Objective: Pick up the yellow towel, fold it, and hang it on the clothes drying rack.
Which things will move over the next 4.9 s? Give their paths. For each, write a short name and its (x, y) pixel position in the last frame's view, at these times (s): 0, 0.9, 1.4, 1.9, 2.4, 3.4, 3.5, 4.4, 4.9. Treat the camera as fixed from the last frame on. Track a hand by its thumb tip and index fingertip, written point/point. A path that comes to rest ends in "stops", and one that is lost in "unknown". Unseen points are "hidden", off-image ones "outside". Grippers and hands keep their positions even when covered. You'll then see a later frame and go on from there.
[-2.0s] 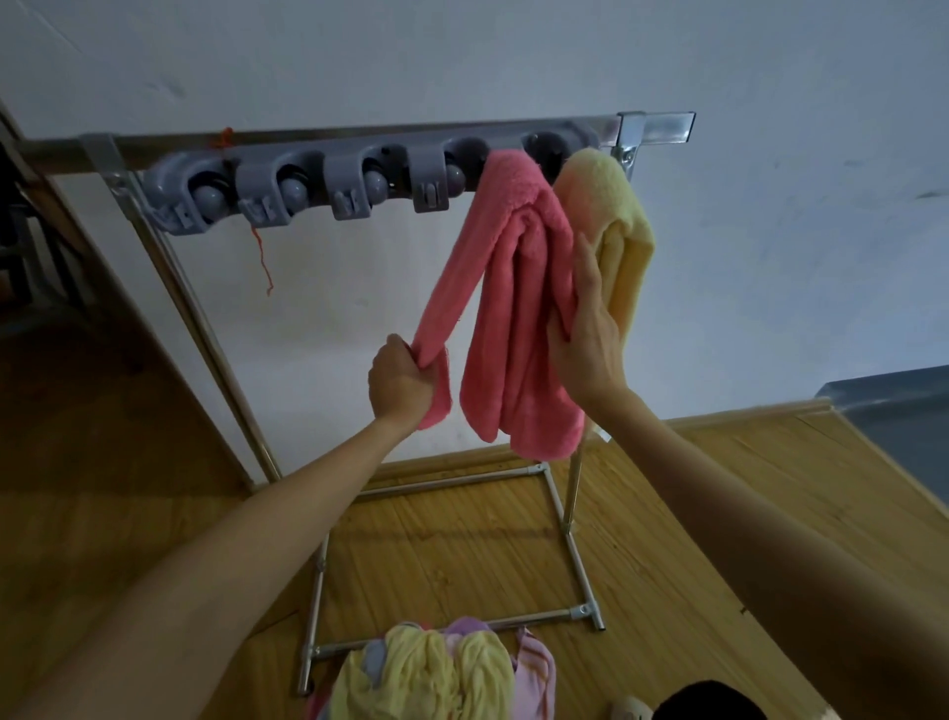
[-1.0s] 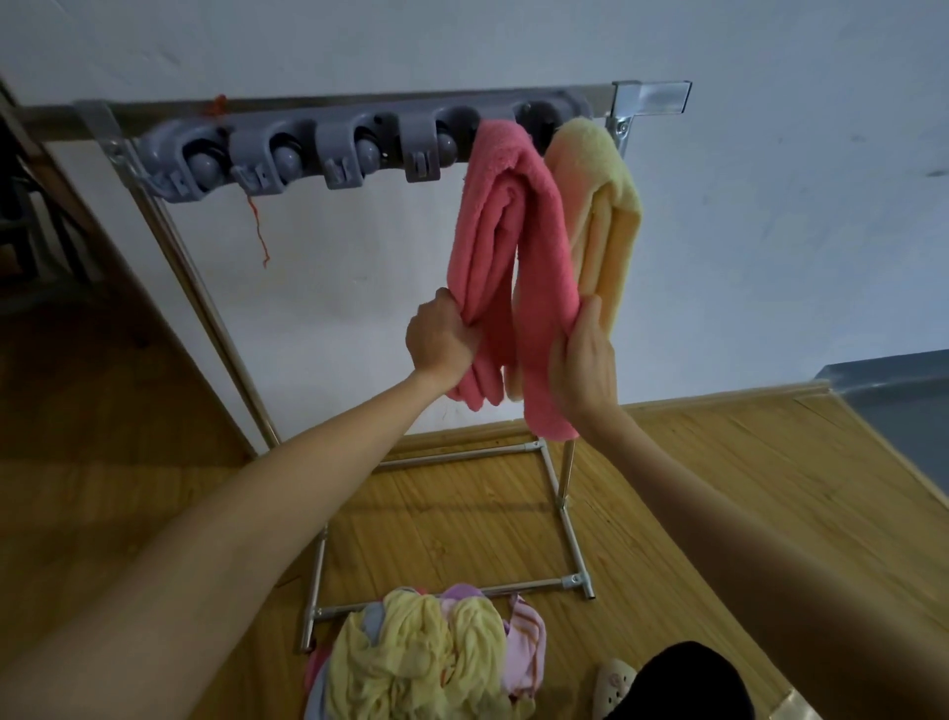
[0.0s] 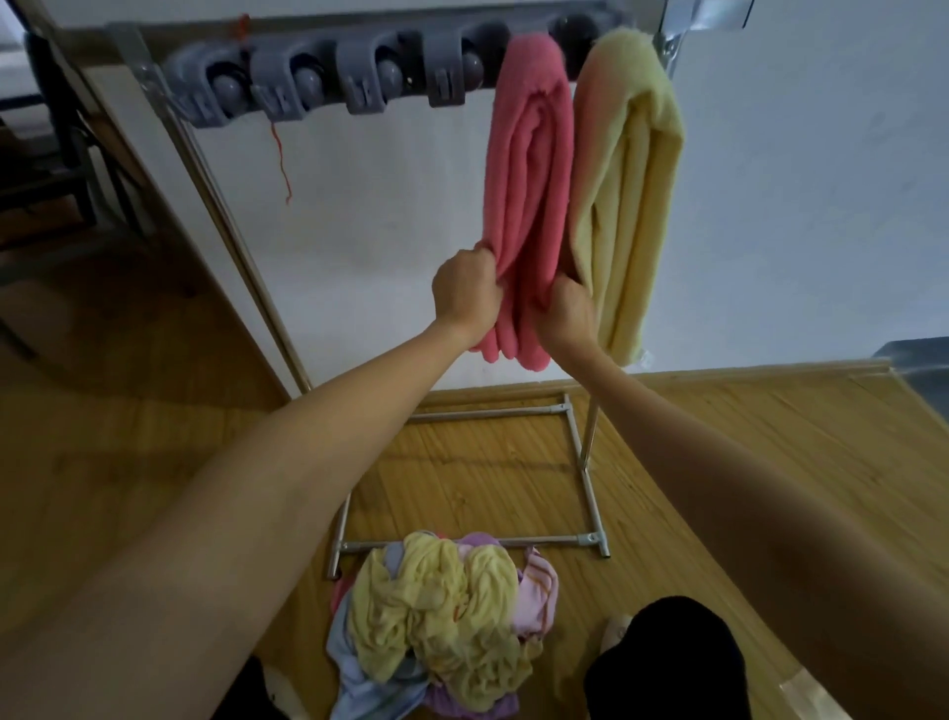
pink towel: (526, 200) (378, 379) stops
plain yellow towel: (415, 601) (415, 601) (406, 590) (404, 582) (400, 602) outside outside outside (303, 717)
left hand: (494, 269)/(487, 265) (385, 574)/(380, 570) (420, 642)/(420, 621) (422, 608)/(424, 611) (394, 593)/(397, 594) (337, 583)/(351, 569) (333, 637)/(346, 603) (241, 571)/(261, 594) (210, 515)/(242, 512)
right hand: (542, 296)/(543, 306) (472, 579)/(475, 545) (455, 647)/(454, 609) (443, 636)/(447, 593) (429, 626)/(438, 624) (382, 523)/(378, 568) (361, 526)/(356, 559) (396, 486)/(384, 520) (454, 583)/(440, 573)

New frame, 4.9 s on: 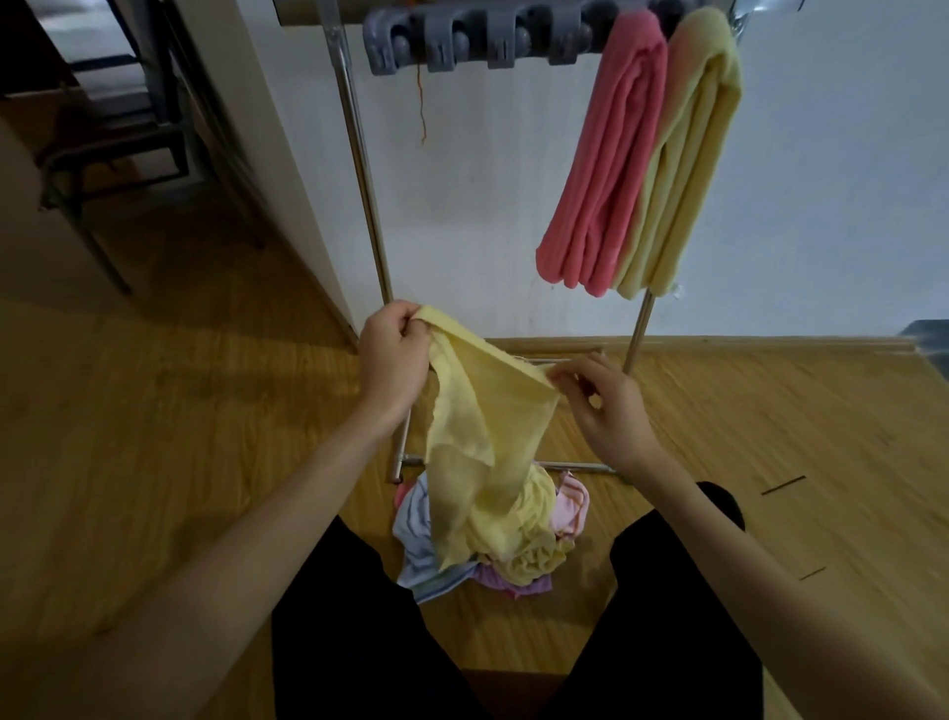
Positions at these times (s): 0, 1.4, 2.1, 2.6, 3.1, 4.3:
plain yellow towel: (477, 430) (437, 412) (458, 378) (498, 376) (493, 389) (477, 425)
left hand: (416, 317)/(436, 316) (377, 292)/(395, 293) (366, 222)/(366, 229) (428, 251)/(451, 250) (444, 307)/(488, 324) (506, 289)/(503, 288)
right hand: (564, 377)/(554, 372) (482, 401)/(488, 406) (538, 253)/(542, 254) (571, 234)/(574, 230) (557, 237)/(543, 209) (514, 277)/(506, 268)

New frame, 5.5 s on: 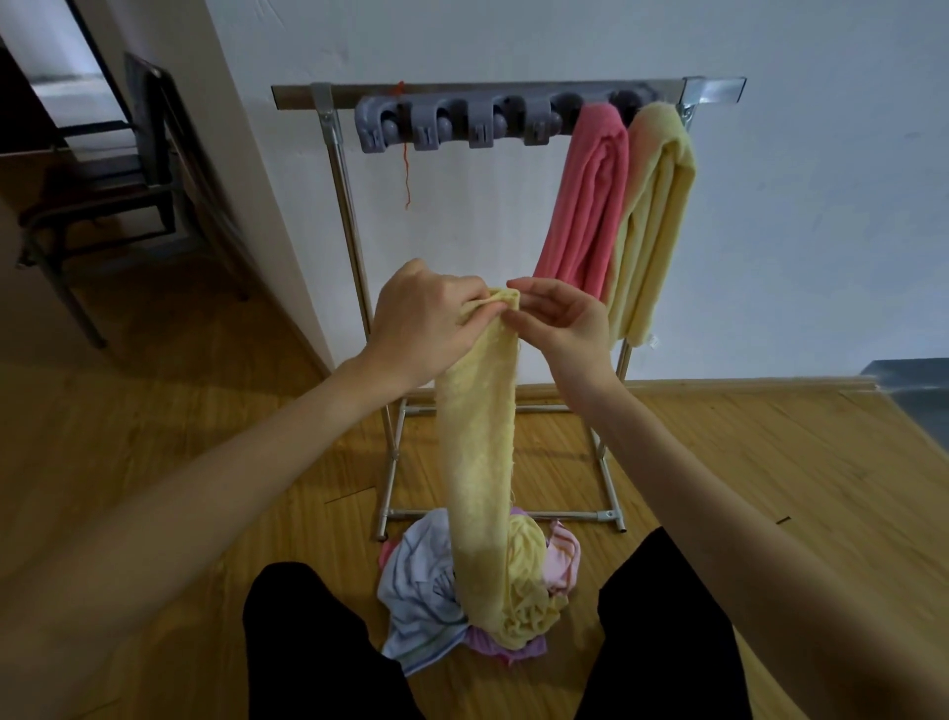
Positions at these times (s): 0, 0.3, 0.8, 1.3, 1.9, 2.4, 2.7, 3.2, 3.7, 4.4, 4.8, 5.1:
plain yellow towel: (477, 445) (489, 458) (496, 434) (470, 453) (472, 463) (502, 445) (496, 412) (510, 276) (538, 99) (539, 124) (542, 183) (537, 215)
left hand: (508, 300)/(488, 295) (474, 432)/(455, 370) (495, 487)/(482, 474) (494, 424)/(480, 429) (502, 445)/(497, 446) (466, 442)/(457, 441) (454, 365)/(471, 373) (483, 293)/(496, 258) (486, 125)/(503, 98) (500, 169)/(526, 112) (501, 211)/(536, 154) (523, 259)/(499, 199)
right hand: (505, 315)/(512, 290) (508, 338)/(511, 311) (544, 321)/(550, 303) (579, 466)/(582, 450) (495, 460)/(492, 460) (575, 431)/(569, 418) (586, 405)/(551, 407) (566, 294)/(543, 268) (584, 142)/(570, 112) (558, 194)/(556, 139) (554, 207)/(557, 158) (551, 228)/(555, 209)

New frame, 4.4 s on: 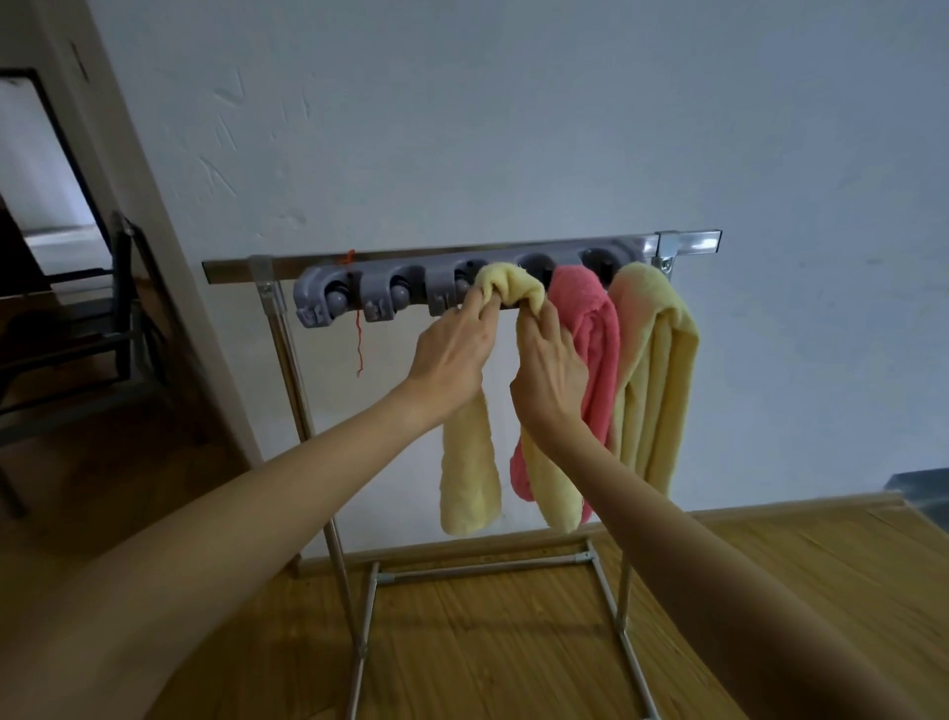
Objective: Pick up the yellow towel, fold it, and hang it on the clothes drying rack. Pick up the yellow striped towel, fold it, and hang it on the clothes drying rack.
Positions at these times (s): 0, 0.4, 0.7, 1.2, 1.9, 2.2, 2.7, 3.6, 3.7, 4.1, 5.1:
plain yellow towel: (507, 285) (500, 380) (479, 452) (455, 485) (420, 547) (459, 559) outside stops
left hand: (467, 344)/(491, 284) (472, 388)/(508, 327) (504, 445)/(468, 376) (496, 466)/(484, 456) (439, 487)/(429, 482) (487, 500)/(476, 496) (478, 654)/(469, 643) outside outside outside outside
right hand: (539, 365)/(530, 307) (535, 381)/(533, 330) (534, 402)/(537, 380) (523, 449)/(545, 426) (512, 467)/(520, 442) (534, 477)/(526, 474) (532, 623)/(534, 597) outside outside outside outside

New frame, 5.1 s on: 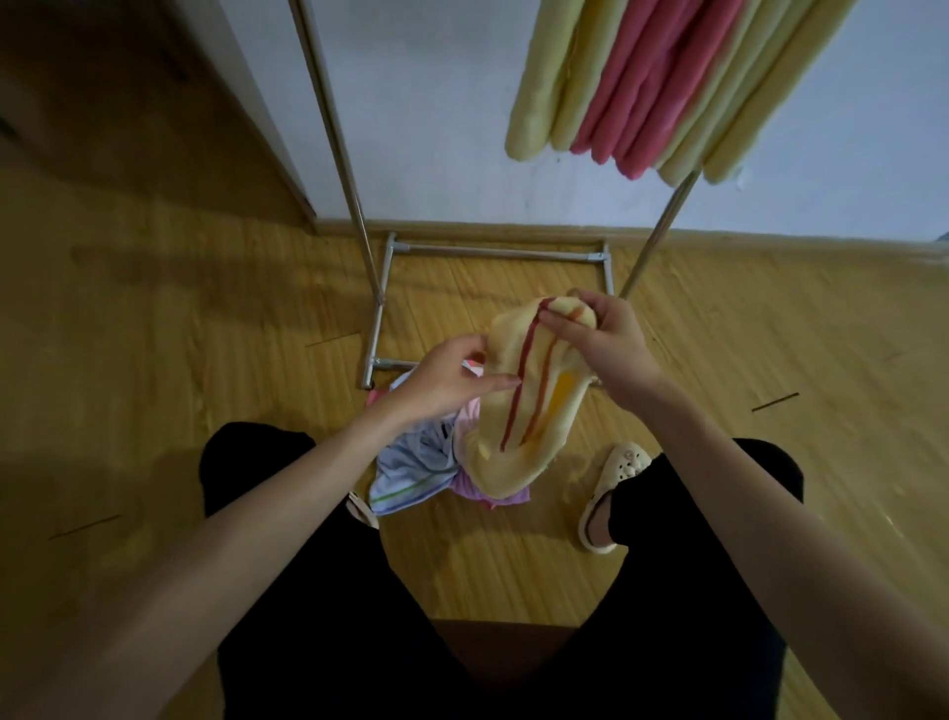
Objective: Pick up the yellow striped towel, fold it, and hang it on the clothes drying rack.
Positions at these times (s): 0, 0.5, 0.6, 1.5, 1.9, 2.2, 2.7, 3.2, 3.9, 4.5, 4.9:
yellow striped towel: (526, 398) (515, 425) (508, 434) (514, 445) (502, 451) (502, 435) (478, 428) (471, 433) (495, 398) (491, 405) (507, 411)
left hand: (521, 380)/(517, 357) (512, 324)/(502, 347) (511, 324)/(497, 351) (419, 354)/(442, 384) (410, 388)/(444, 369) (450, 331)/(444, 321) (486, 279)/(460, 278) (461, 266)/(430, 280) (376, 325)/(372, 298) (415, 210)/(400, 191) (428, 271)/(455, 231)
right hand: (540, 316)/(552, 327) (589, 336)/(551, 312) (598, 345)/(562, 328) (615, 288)/(606, 295) (605, 323)/(585, 327) (611, 327)/(585, 324) (557, 381)/(520, 351) (502, 387)/(499, 374) (603, 213)/(570, 199) (666, 171)/(648, 142) (661, 176)/(698, 107)

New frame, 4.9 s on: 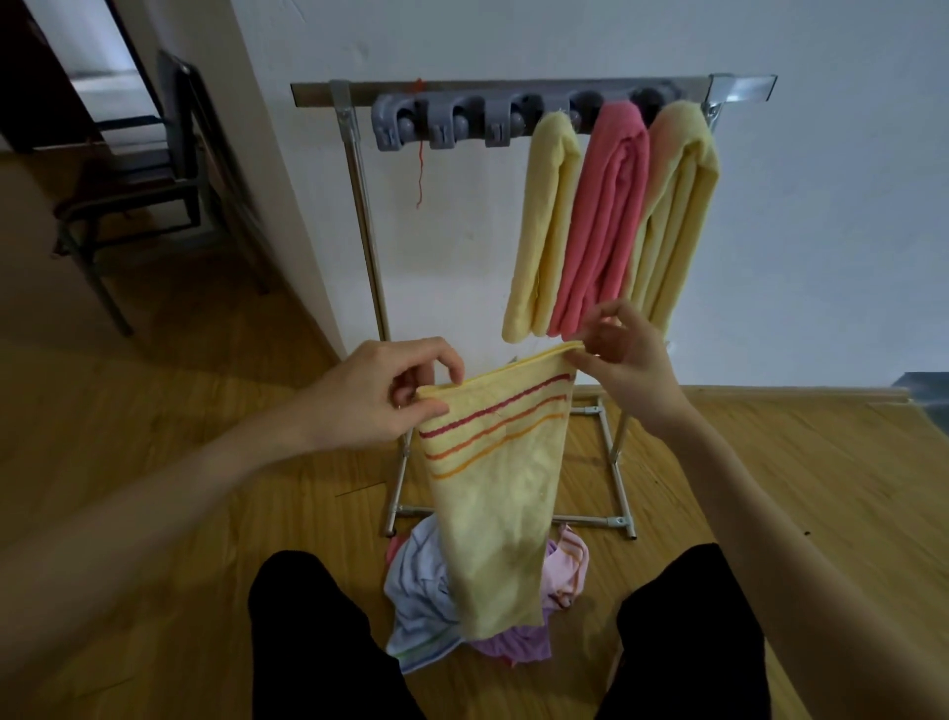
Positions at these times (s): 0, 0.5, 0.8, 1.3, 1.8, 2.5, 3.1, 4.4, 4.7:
yellow striped towel: (497, 482) (512, 493) (515, 494) (489, 494) (492, 482) (499, 464) (493, 454) (461, 485) (485, 484)
left hand: (453, 404)/(465, 385) (449, 485)/(474, 479) (492, 469)/(506, 453) (530, 378)/(525, 370) (530, 359)/(512, 345) (538, 324)/(509, 316) (474, 455)/(478, 430) (497, 451)/(500, 450) (494, 447)/(493, 446)
right hand: (573, 356)/(584, 325) (543, 366)/(540, 339) (551, 355)/(548, 329) (531, 353)/(544, 321) (523, 352)/(540, 320) (533, 352)/(538, 313) (521, 346)/(538, 315) (519, 481)/(484, 455) (508, 456)/(506, 463)

